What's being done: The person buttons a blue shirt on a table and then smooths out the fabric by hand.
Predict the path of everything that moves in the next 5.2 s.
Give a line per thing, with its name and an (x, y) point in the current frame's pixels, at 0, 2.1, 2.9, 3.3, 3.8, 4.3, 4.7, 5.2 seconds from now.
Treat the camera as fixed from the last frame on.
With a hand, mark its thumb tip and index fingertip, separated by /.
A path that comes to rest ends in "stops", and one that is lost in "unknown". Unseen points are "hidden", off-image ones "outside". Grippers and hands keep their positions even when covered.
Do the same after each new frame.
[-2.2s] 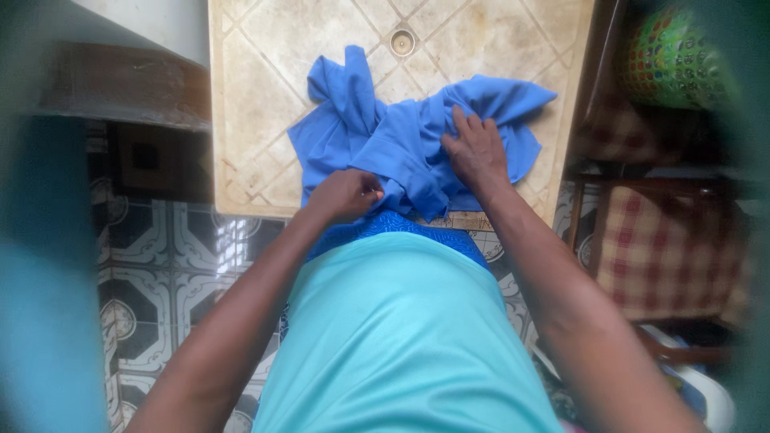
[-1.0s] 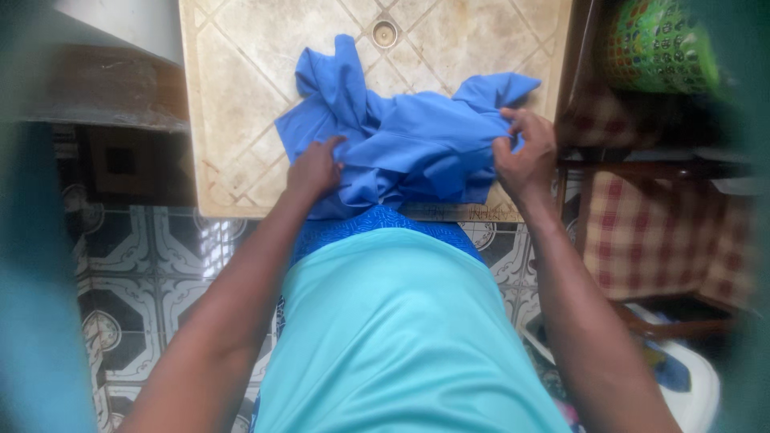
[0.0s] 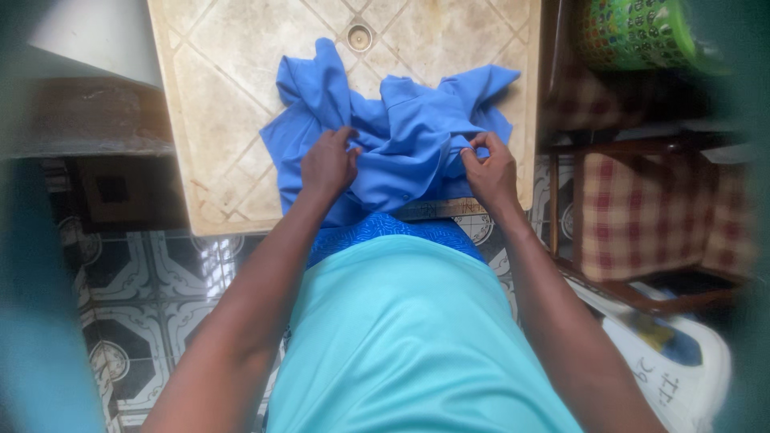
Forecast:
blue button-up shirt: (391, 138) (371, 57) (376, 65) (380, 67) (375, 51) (402, 39) (402, 34) (395, 45)
left hand: (357, 149)/(356, 133) outside (301, 222)/(296, 208) (336, 201)/(341, 172) (362, 186)/(358, 187) (424, 86)/(422, 51) stops
right hand: (465, 149)/(469, 150) outside (473, 209)/(480, 184) (444, 192)/(441, 165) (424, 170)/(419, 162) (423, 96)/(431, 60) (521, 65)/(558, 50) (556, 76)/(596, 68)

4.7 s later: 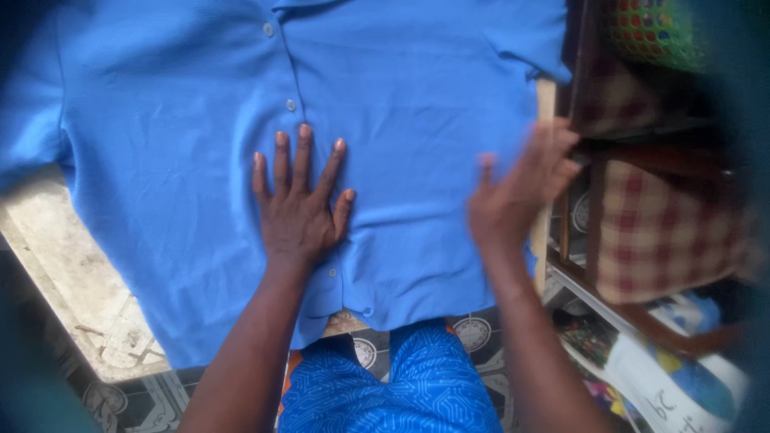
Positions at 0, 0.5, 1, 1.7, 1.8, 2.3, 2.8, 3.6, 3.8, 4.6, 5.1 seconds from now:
blue button-up shirt: (301, 120) (300, 123) (303, 120) (314, 195) (314, 199) (297, 197) (289, 188) (245, 186) (266, 187) (252, 170) (244, 177)
left hand: (350, 188)/(340, 143) (352, 192)/(339, 145) (346, 202)/(336, 150) (273, 182)/(252, 171) (244, 150)/(226, 148) (243, 145)/(220, 147) (218, 137)/(213, 139) (217, 139)/(210, 138) (219, 142)/(203, 133) (143, 187)/(146, 168) (163, 213)/(93, 173)
right hand: (486, 155)/(542, 124) (539, 149)/(597, 134) (333, 169)/(354, 117) (351, 176)/(340, 147) (323, 126)/(286, 83) outside (212, 39)/(239, 35) outside (174, 121)/(146, 98) (191, 131)/(169, 71) (198, 134)/(176, 76)

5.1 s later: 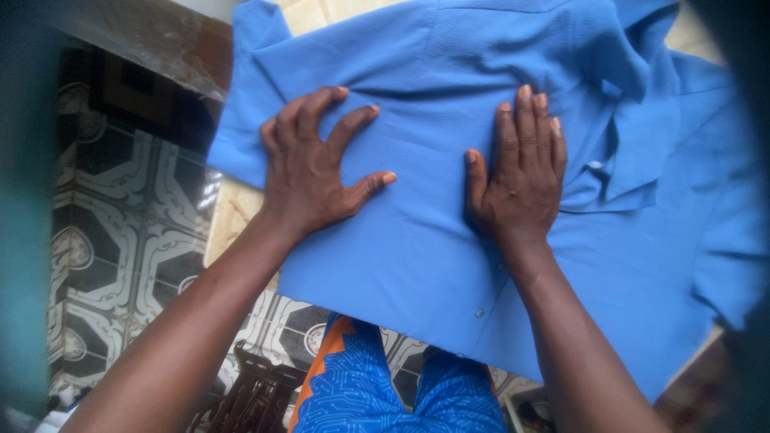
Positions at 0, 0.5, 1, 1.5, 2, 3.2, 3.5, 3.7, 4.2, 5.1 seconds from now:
blue button-up shirt: (496, 214) (500, 215) (506, 216) (512, 215) (546, 260) (532, 226) (520, 231) (542, 230) (550, 236) (566, 242)
left hand: (387, 181)/(373, 114) (379, 159)/(370, 106) (366, 148)/(370, 109) (348, 124)/(372, 103) (572, 169)/(567, 153) (694, 40)/(694, 22) unknown
right hand: (474, 149)/(508, 103) (474, 149)/(509, 104) (475, 149)/(511, 104) (473, 147)/(510, 100) (523, 202)/(542, 166) (709, 225)/(742, 204) (708, 226)/(746, 205) (674, 189)/(692, 171) (636, 125)/(656, 112) (694, 165)/(705, 155)

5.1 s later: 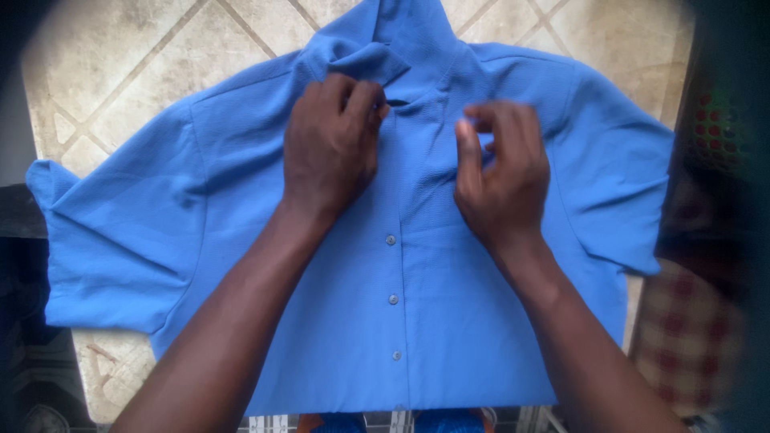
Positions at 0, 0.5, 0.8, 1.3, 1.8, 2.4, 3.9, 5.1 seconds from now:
blue button-up shirt: (391, 253) (389, 266) (392, 265) (394, 268) (396, 296) (405, 299) (374, 255) (362, 246)
left hand: (387, 118)/(379, 102) (426, 207)/(418, 152) (428, 213)/(418, 158) (426, 213)/(423, 160) (469, 332)/(463, 283) (481, 341)/(461, 282) (221, 126)/(204, 99) (248, 145)/(236, 104)
right hand: (457, 130)/(465, 115) (534, 180)/(581, 122) (449, 213)/(453, 154) (455, 233)/(479, 180) (467, 340)/(483, 294) (507, 388)/(547, 341) (340, 30)/(375, 31) (264, 108)/(298, 24)

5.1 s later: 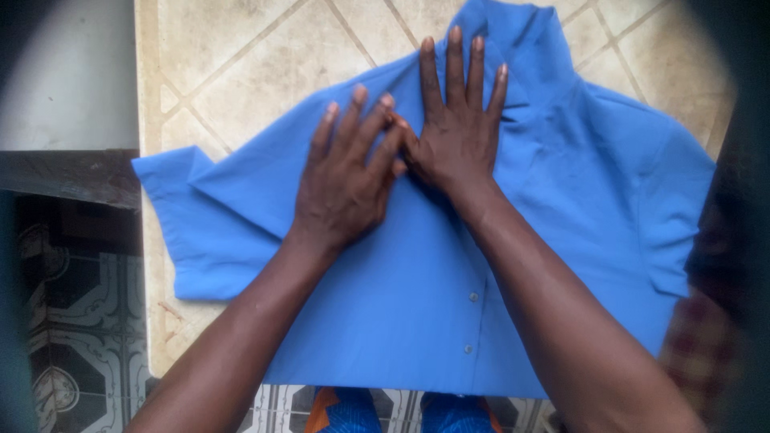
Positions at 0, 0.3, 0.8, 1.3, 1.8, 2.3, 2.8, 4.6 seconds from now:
blue button-up shirt: (469, 247) (461, 247) (463, 240) (467, 165) (466, 185) (432, 184) (439, 163) outside
left hand: (380, 147)/(375, 109) (375, 173)/(356, 111) (401, 200)/(372, 140) (429, 181)/(404, 125) outside/(336, 385) (312, 351)/(306, 312) (216, 167)/(234, 132) unknown
right hand: (387, 114)/(432, 43) (458, 135)/(486, 78) (523, 205)/(570, 154) (525, 170)/(565, 122) (539, 399)/(585, 355) (385, 373)/(422, 332) (237, 349)/(277, 331) outside

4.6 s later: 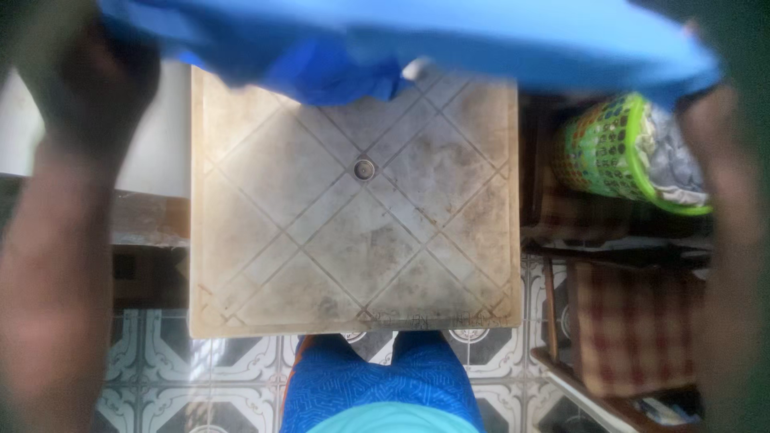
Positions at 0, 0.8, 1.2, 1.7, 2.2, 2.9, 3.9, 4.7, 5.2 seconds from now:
blue button-up shirt: (403, 42) (394, 168) (385, 156) (360, 153) (349, 151) (346, 159) (346, 161) (356, 148) (380, 153)
right hand: (694, 42)/(688, 42) (503, 275)/(503, 245) (332, 206)/(331, 162) (274, 187)/(279, 170) (255, 151)/(258, 150) (244, 143)/(243, 138) (281, 222)/(275, 207) (323, 128)/(317, 118) (294, 98)/(289, 58)

